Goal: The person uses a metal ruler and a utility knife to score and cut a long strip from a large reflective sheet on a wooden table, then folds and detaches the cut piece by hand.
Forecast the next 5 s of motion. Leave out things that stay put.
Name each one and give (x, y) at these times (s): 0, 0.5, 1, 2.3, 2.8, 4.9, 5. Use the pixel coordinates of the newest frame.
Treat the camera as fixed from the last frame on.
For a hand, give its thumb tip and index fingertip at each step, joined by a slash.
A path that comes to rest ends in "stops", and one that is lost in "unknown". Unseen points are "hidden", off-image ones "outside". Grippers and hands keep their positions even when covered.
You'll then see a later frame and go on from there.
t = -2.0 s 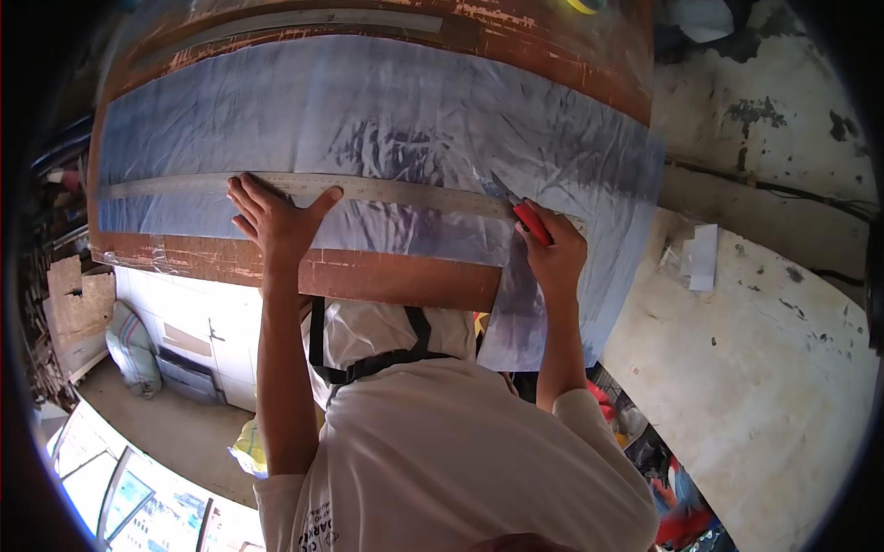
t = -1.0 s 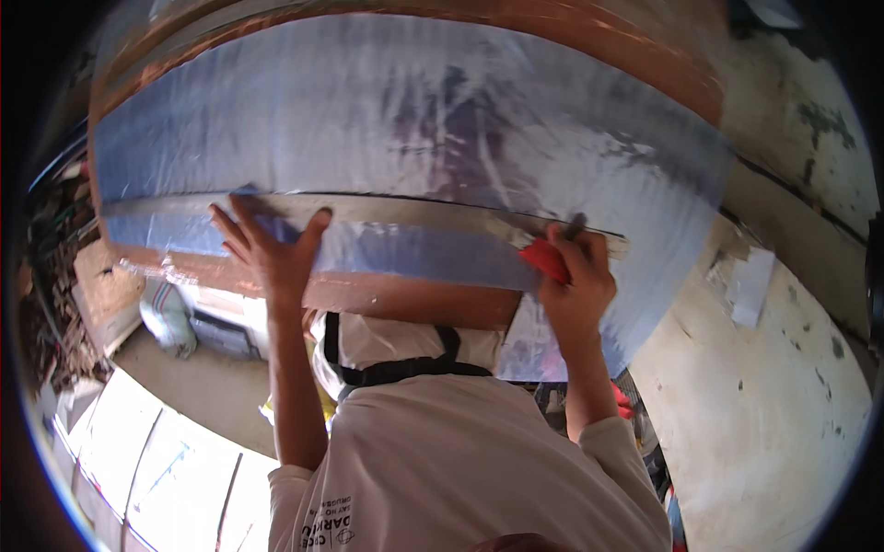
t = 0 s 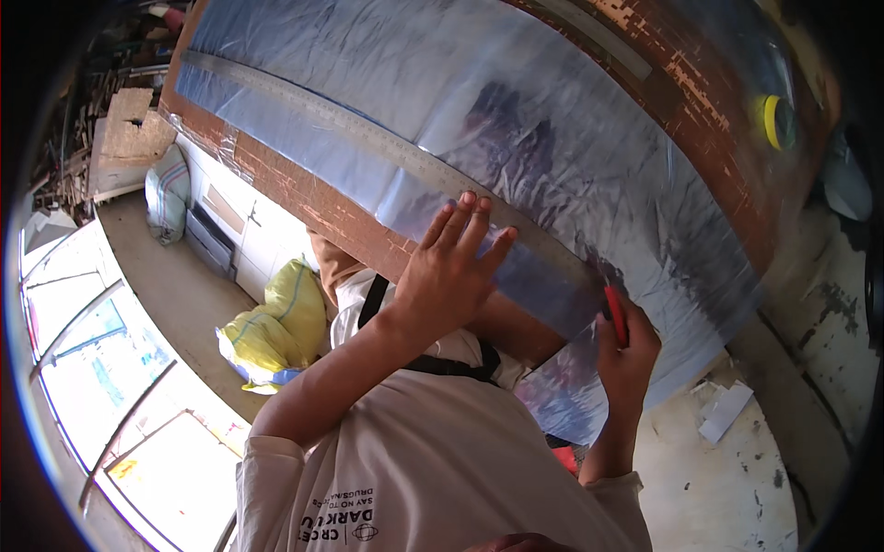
long metal ruler: (412, 161) (404, 153) (405, 159) (439, 189) (446, 196) (438, 190) (441, 190)
red utility knife: (615, 312) (546, 235) (551, 240) (603, 308) (633, 333) (601, 298) (598, 301)
left hand: (488, 282)/(513, 230) (485, 281)/(512, 230) (482, 263)/(505, 235) (477, 319)/(537, 250) (466, 312)/(525, 253) (484, 308)/(533, 253) (475, 310)/(529, 253)
right hand: (607, 320)/(619, 290) (563, 264)/(525, 213) (567, 276)/(528, 227) (609, 343)/(591, 293) (638, 371)/(624, 323) (600, 331)/(582, 277) (606, 338)/(583, 285)

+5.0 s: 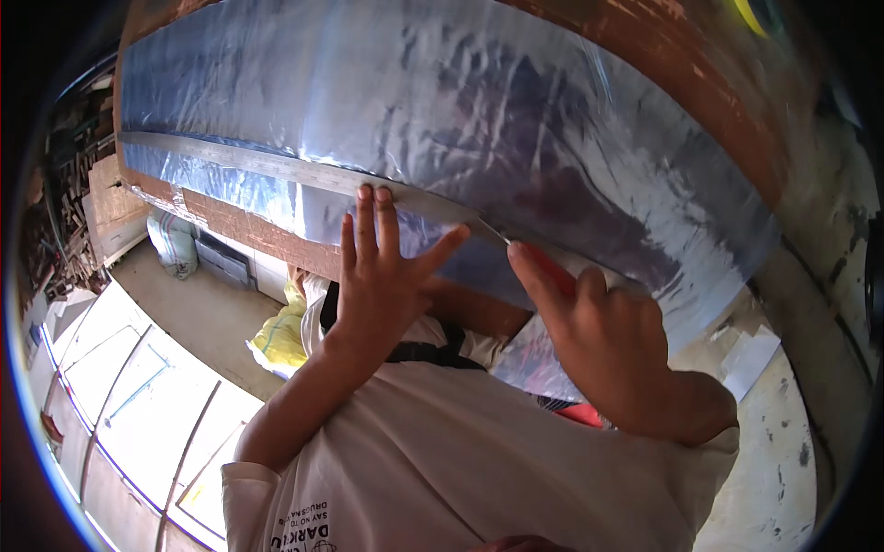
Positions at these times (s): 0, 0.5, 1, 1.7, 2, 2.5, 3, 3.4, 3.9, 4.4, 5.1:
long metal ruler: (351, 181) (352, 182) (359, 180) (341, 175) (343, 176) (342, 177) (344, 176) (349, 177) (356, 167) (320, 162) (234, 121)
red utility knife: (546, 266) (578, 283) (623, 302) (486, 226) (469, 218) (487, 230) (581, 281) (586, 284) (629, 297) (527, 251) (422, 222)
left hand: (427, 290)/(461, 220) (417, 290)/(454, 219) (419, 282)/(460, 218) (424, 253)/(462, 213) (425, 252)/(455, 213) (418, 253)/(457, 213) (418, 265)/(460, 212) (417, 274)/(456, 213) (428, 261)/(469, 208) (441, 247)/(477, 217) (229, 231)/(217, 214)
right hand: (567, 307)/(519, 251) (602, 323)/(561, 268) (645, 344)/(615, 292) (505, 264)/(447, 209) (494, 258)/(435, 205) (519, 274)/(472, 225) (603, 312)/(551, 260) (615, 322)/(570, 270) (661, 334)/(625, 282) (515, 260)/(529, 241) (448, 233)/(433, 208)

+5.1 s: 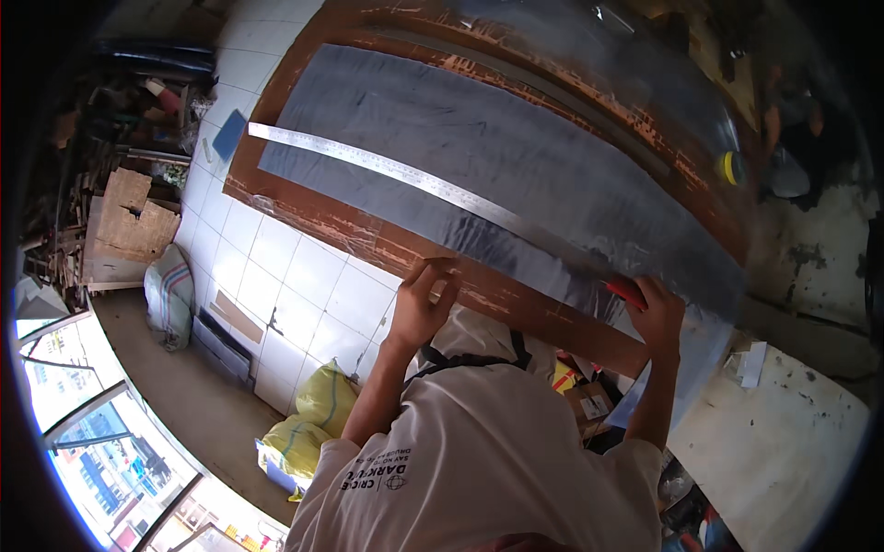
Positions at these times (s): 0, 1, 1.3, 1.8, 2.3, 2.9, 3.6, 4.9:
long metal ruler: (449, 193) (347, 234) (328, 249) (300, 260) (383, 232) (584, 319) (591, 378) (592, 380)
red utility knife: (623, 293) (563, 380) (512, 171) (452, 101) stops
left hand: (452, 282)/(450, 262) (331, 209)/(342, 205) (329, 246)/(339, 239) (306, 261)/(316, 253) (388, 254)/(402, 254) (524, 349)/(532, 334) (649, 304)/(665, 294) (634, 318)/(646, 309)
right hand: (631, 300)/(633, 283) (539, 393)/(556, 386) (509, 191)/(523, 178) (382, 281)/(377, 258) (390, 347)/(417, 303) (491, 424)/(521, 415) (537, 478)/(553, 471) (524, 484)/(540, 473)

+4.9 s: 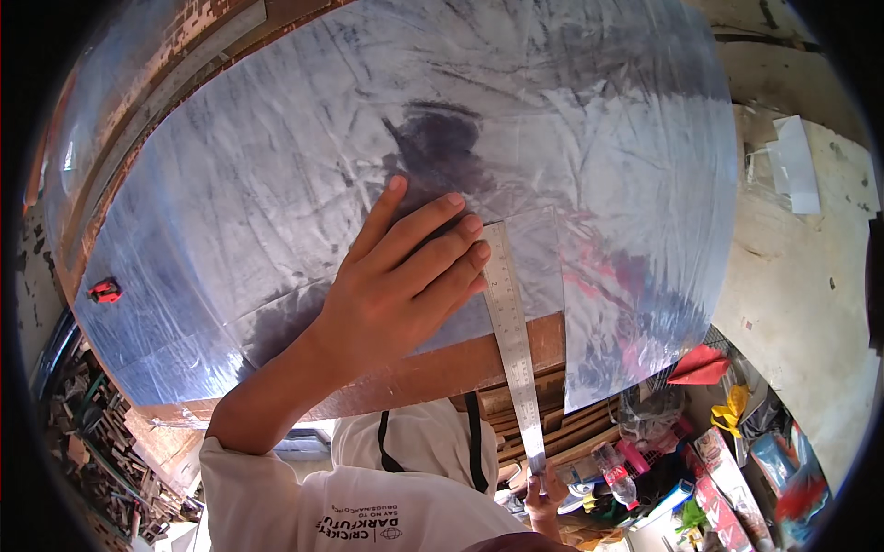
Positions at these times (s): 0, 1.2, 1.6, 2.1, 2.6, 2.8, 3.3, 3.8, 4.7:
long metal ruler: (517, 359) (497, 352) (493, 343) (506, 351) (517, 361) (522, 333) (331, 381) (160, 515) hidden
left hand: (471, 284)/(478, 255) (465, 279)/(467, 250) (465, 270)/(469, 246) (469, 255)/(470, 239) (471, 242)/(476, 221) (460, 221)/(470, 187) (371, 397)/(381, 366) (147, 507)/(152, 503) unknown
right hand: (534, 478)/(545, 459) (527, 470)/(540, 452) (526, 468)/(538, 450) (524, 451)/(536, 435) (525, 451)/(541, 437) (532, 463)/(550, 451) (478, 519)/(496, 506) (180, 526)/(156, 518) (132, 489)/(103, 456)

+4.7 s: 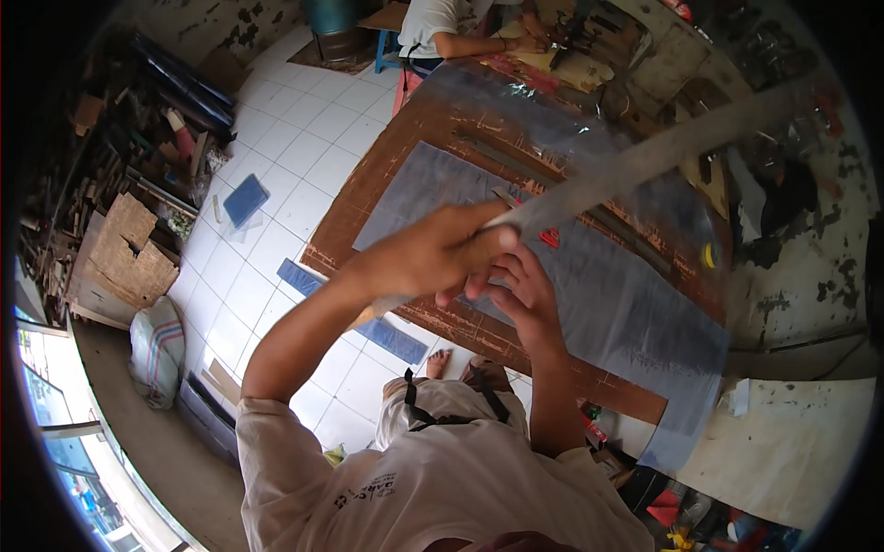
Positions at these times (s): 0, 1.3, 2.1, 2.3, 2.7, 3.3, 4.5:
long metal ruler: (532, 217) (365, 291) (377, 315) (377, 319) (377, 318) (378, 312) (376, 304)
left hand: (520, 228)/(503, 255) (315, 400)/(314, 415) (307, 415)/(305, 433) (303, 415)/(301, 431) (303, 409)/(302, 431) (312, 407)/(310, 428) (314, 389)/(312, 414)
right hand: (488, 292)/(493, 244) (390, 224)/(396, 204) (385, 246)/(390, 229) (386, 248)/(391, 231) (387, 248)/(391, 228) (387, 243)/(391, 227) (383, 248)/(389, 225)

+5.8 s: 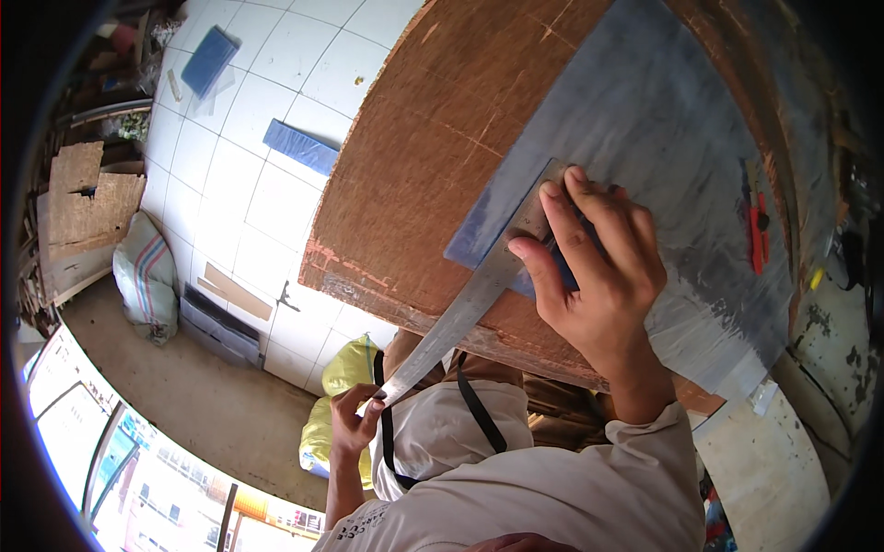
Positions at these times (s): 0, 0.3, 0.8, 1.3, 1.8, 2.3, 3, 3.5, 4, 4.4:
long metal ruler: (472, 299) (472, 298) (474, 296) (464, 298) (434, 303) (429, 287) (487, 410) (598, 494) (701, 392) (766, 325)
left hand: (383, 399)/(378, 394) (387, 399)/(385, 392) (382, 396)/(382, 402) (382, 405)/(374, 392) (372, 390)/(372, 394) (361, 385)/(363, 393) (429, 468)/(405, 469) (606, 501)/(595, 489) (644, 485)/(659, 468) (572, 416)/(565, 411)
right hand: (519, 241)/(547, 187) (516, 238)/(548, 187) (517, 239)/(547, 186) (518, 230)/(549, 184) (539, 202)/(544, 178) (539, 196)/(545, 180) (578, 502)/(598, 515) (595, 492)/(610, 490) (687, 446)/(700, 440) (756, 387)/(768, 378)

